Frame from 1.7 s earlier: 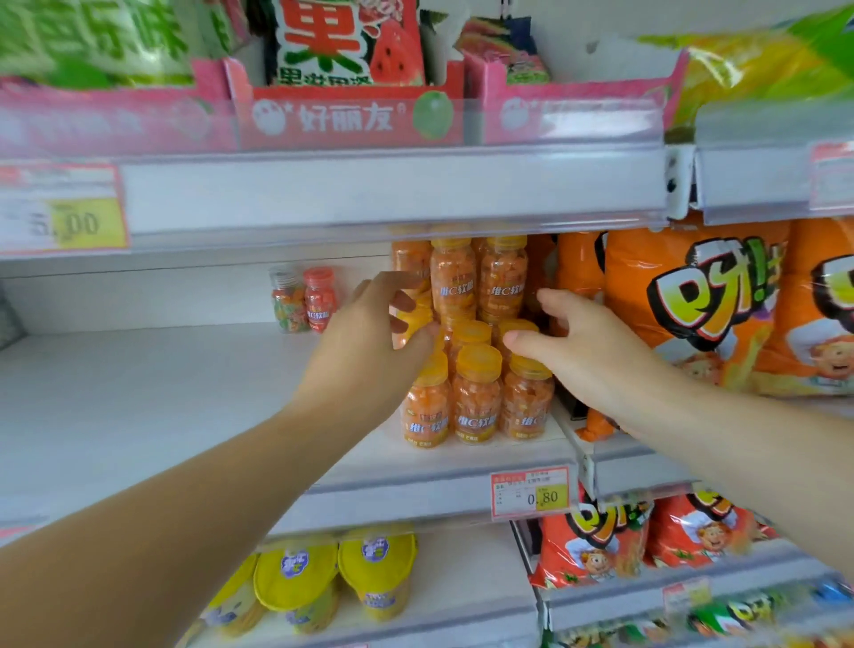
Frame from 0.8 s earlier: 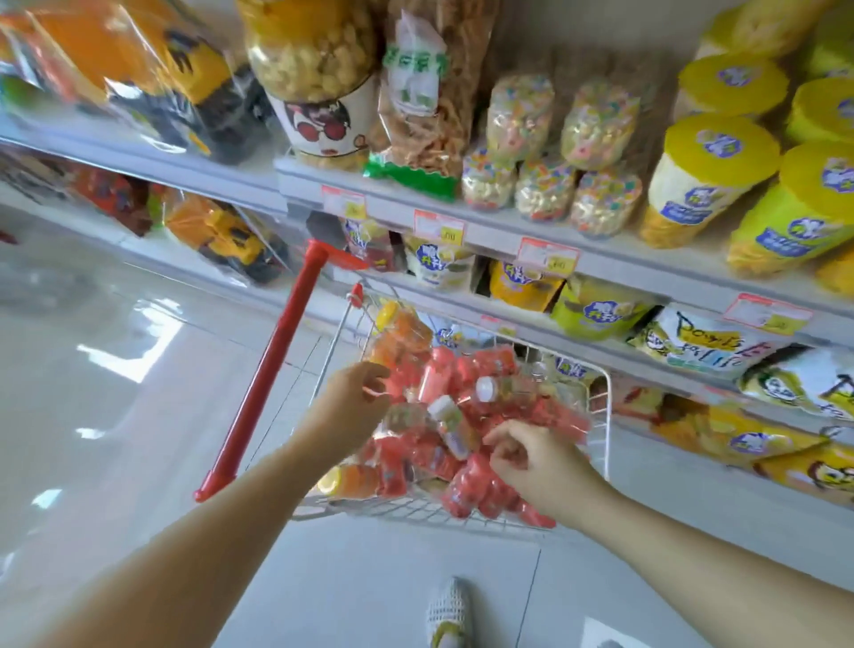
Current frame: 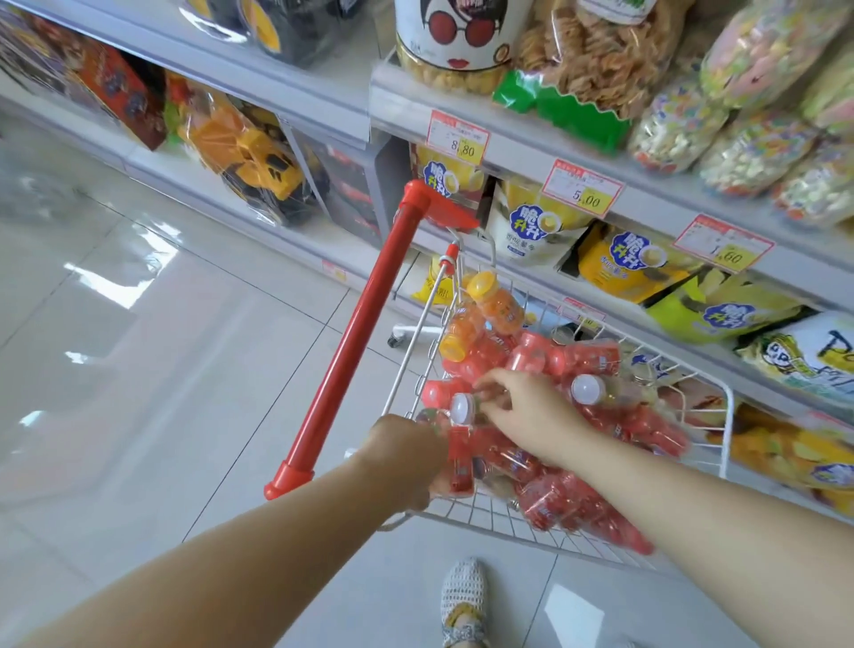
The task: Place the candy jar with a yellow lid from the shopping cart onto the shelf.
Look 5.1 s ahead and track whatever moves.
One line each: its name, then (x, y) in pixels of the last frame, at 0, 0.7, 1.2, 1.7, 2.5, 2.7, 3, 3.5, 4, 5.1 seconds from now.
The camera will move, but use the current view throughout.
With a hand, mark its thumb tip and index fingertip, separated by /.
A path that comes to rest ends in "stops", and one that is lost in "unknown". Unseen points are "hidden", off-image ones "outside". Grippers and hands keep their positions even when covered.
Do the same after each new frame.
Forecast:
orange candy jar with yellow lid: (434, 434) (434, 346) outside hidden hidden hidden hidden hidden hidden hidden
orange candy jar with yellow lid: (495, 303) (511, 315) outside hidden hidden hidden hidden hidden hidden hidden
left hand: (419, 478)/(435, 424) (448, 339)/(436, 332) (731, 194)/(733, 236) unknown
right hand: (483, 407)/(469, 389) (526, 313)/(510, 293) outside unknown

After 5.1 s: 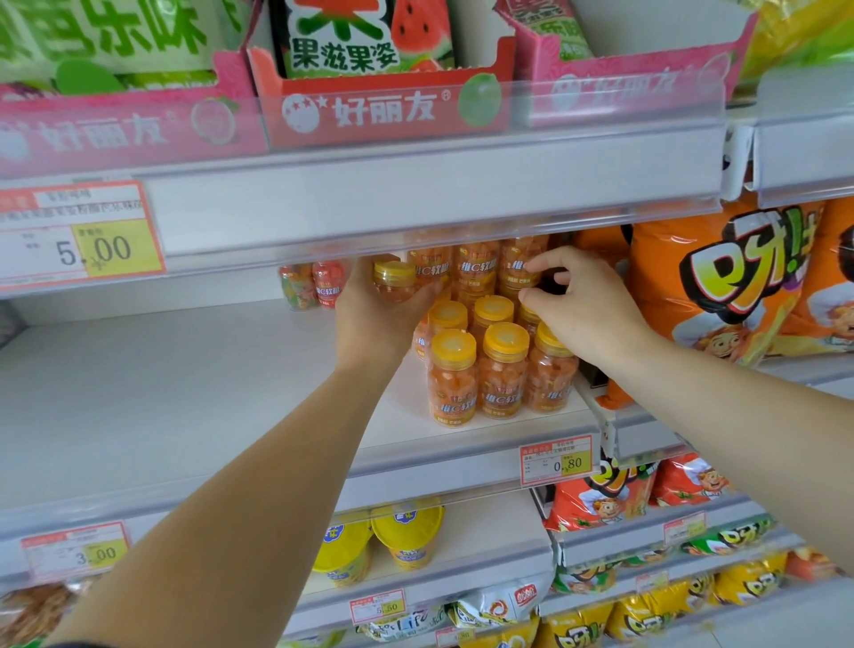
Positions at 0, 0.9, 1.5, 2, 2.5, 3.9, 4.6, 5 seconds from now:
orange candy jar with yellow lid: (395, 287) (423, 381) (485, 386) (535, 273) (545, 275) (497, 279) stops
left hand: (441, 282)/(403, 272) (401, 345)/(421, 313) (515, 442)/(482, 334) (471, 384)/(464, 329) (463, 391)/(469, 345) (431, 290)/(393, 254) (455, 307)/(455, 254) (455, 305)/(437, 249)
right hand: (523, 288)/(526, 262) (403, 440)/(422, 342) (489, 406)/(451, 370) (512, 290)/(520, 246) (538, 284)/(544, 242) (489, 292)/(505, 240) (487, 289)/(502, 249) (490, 288)/(508, 244)

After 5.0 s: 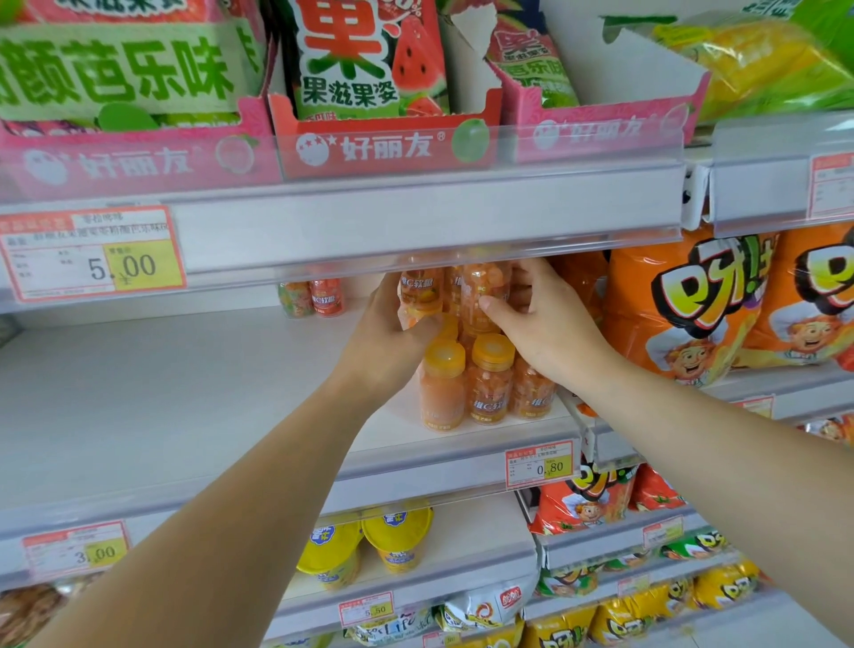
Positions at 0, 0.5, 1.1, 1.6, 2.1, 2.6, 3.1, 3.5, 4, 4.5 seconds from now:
orange candy jar with yellow lid: hidden hidden hidden hidden outside outside outside outside outside (655, 428)
left hand: (446, 316)/(431, 264) (431, 321)/(406, 264) (428, 321)/(393, 265) (370, 411)/(365, 354) outside outside outside outside outside (463, 410)/(464, 375)
right hand: (479, 301)/(497, 260) (476, 306)/(492, 263) (476, 314)/(496, 265) (485, 396)/(491, 349) outside outside outside outside outside (568, 436)/(578, 395)

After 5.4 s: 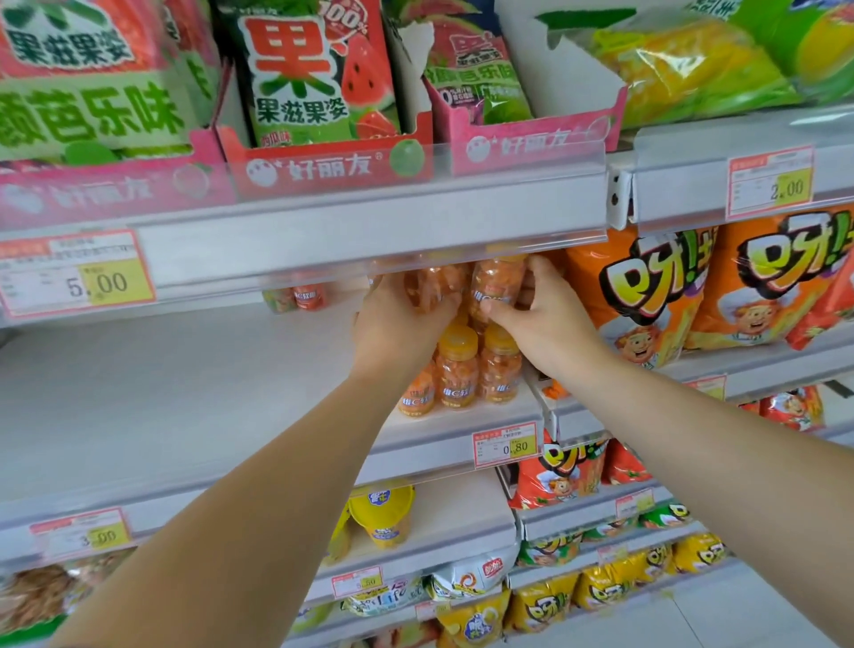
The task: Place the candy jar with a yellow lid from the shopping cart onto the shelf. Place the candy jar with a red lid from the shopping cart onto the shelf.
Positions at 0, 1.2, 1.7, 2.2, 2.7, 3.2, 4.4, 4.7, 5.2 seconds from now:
orange candy jar with yellow lid: (442, 287) (427, 292) (429, 292) (428, 290) (428, 289) (426, 280) stops
orange candy jar with yellow lid: (496, 285) (476, 284) (478, 284) (479, 284) (479, 285) (479, 277) stops
left hand: (455, 296)/(430, 284) (438, 302)/(415, 276) (439, 298)/(413, 275) (440, 300)/(409, 272) (442, 305)/(411, 273) (412, 377)/(393, 338) outside outside outside
right hand: (479, 301)/(500, 261) (464, 301)/(483, 260) (472, 304)/(485, 262) (470, 308)/(487, 264) (473, 309)/(491, 262) (500, 360)/(514, 310) outside outside outside

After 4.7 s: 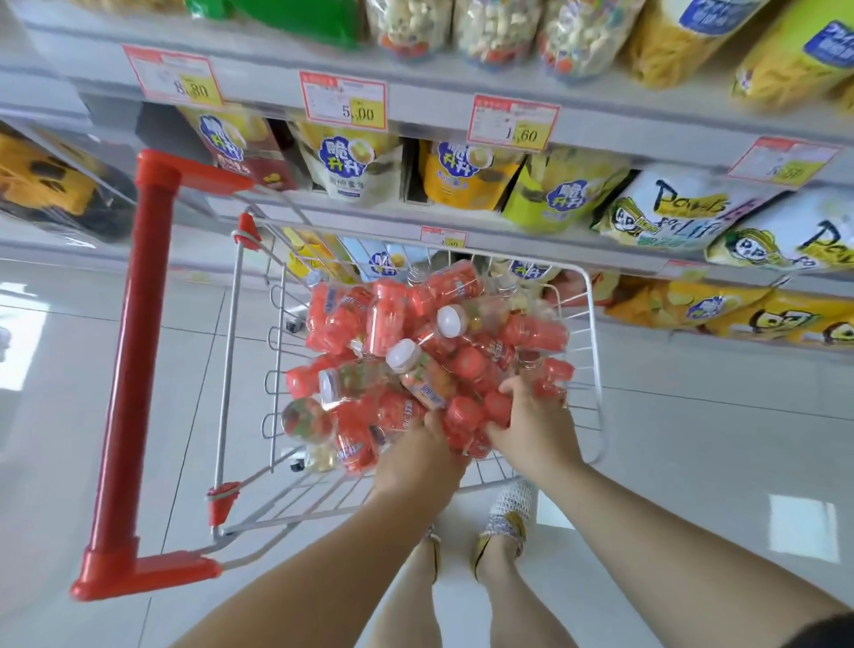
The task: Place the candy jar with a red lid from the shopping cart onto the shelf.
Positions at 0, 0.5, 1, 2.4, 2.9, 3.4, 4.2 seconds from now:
red candy jar with red lid: (502, 406) (712, 301) hidden hidden hidden hidden hidden
red candy jar with red lid: (463, 422) (581, 312) hidden hidden hidden hidden hidden
left hand: (464, 451)/(436, 420) (605, 364)/(561, 334) unknown
right hand: (480, 424)/(500, 390) (641, 287)/(672, 243) unknown

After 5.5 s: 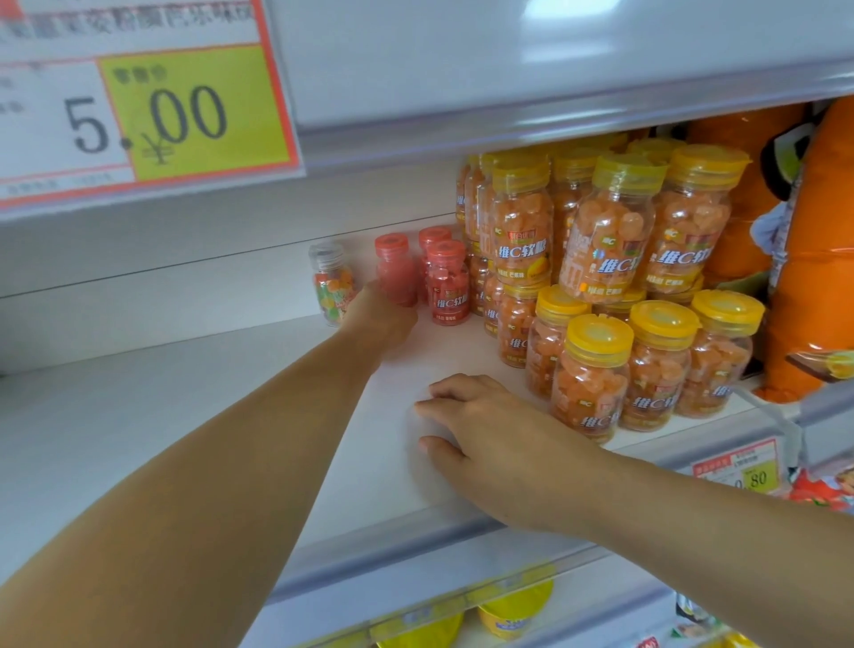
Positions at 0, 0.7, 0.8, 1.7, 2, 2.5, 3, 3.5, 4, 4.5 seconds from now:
red candy jar with red lid: hidden hidden hidden outside outside outside outside (345, 353) (365, 335) (389, 319)
red candy jar with red lid: hidden hidden hidden outside outside outside outside (427, 338) (430, 335) (453, 315)
left hand: (410, 321)/(403, 299) (311, 497)/(332, 461) outside outside outside outside outside (376, 399)/(349, 349) (395, 368)/(368, 337) (413, 353)/(385, 316)
right hand: (421, 430)/(415, 402) (372, 506)/(356, 485) outside outside outside outside outside (390, 376)/(416, 337) (441, 362)/(454, 295) (428, 390)/(426, 345)

